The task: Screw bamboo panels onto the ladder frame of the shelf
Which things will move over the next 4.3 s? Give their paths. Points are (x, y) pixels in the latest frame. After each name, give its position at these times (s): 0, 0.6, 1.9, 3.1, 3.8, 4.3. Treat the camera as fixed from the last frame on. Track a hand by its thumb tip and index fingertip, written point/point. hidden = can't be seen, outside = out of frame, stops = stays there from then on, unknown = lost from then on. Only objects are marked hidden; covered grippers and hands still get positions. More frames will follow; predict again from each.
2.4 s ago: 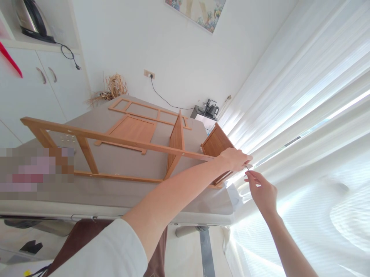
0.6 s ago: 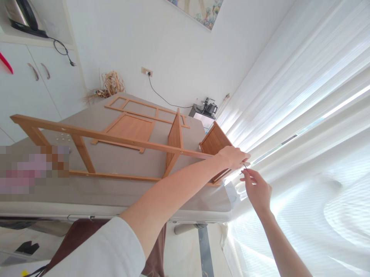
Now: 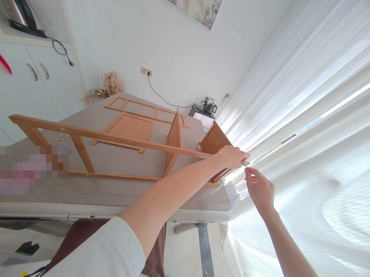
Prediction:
right hand: (247, 172)/(246, 171) (255, 175)/(248, 171) (244, 168)/(241, 169) (246, 173)/(245, 171) stops

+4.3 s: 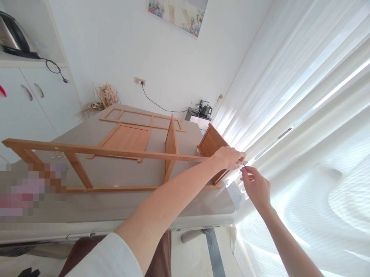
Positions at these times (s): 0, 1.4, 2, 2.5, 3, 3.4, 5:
small metal hex key: (243, 165) (242, 166) (239, 173) (225, 186) (215, 183) (183, 190) hidden
left hand: (238, 163)/(240, 162) (238, 164)/(239, 163) (238, 164)/(240, 162) (239, 166)/(243, 162) (239, 156)/(227, 151) (102, 96)/(116, 95) (97, 91)/(109, 95)
right hand: (243, 171)/(243, 172) (243, 171)/(243, 171) (241, 179)/(240, 179) (225, 193)/(226, 191) (215, 191)/(217, 186) (181, 197)/(184, 195) (177, 189)/(176, 194)

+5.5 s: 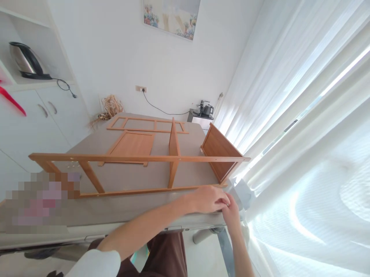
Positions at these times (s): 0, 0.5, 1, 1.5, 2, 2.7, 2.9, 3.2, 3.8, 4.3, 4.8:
small metal screw: (228, 203) (224, 195) (222, 189) (220, 185) hidden hidden hidden hidden hidden hidden hidden
left hand: (224, 204)/(228, 207) (216, 178)/(218, 180) (214, 180)/(218, 181) (221, 187)/(219, 183) (217, 185)/(217, 181) (214, 184)/(214, 186) (214, 184)/(215, 186) (215, 181)/(216, 183) (216, 184)/(221, 181) stops

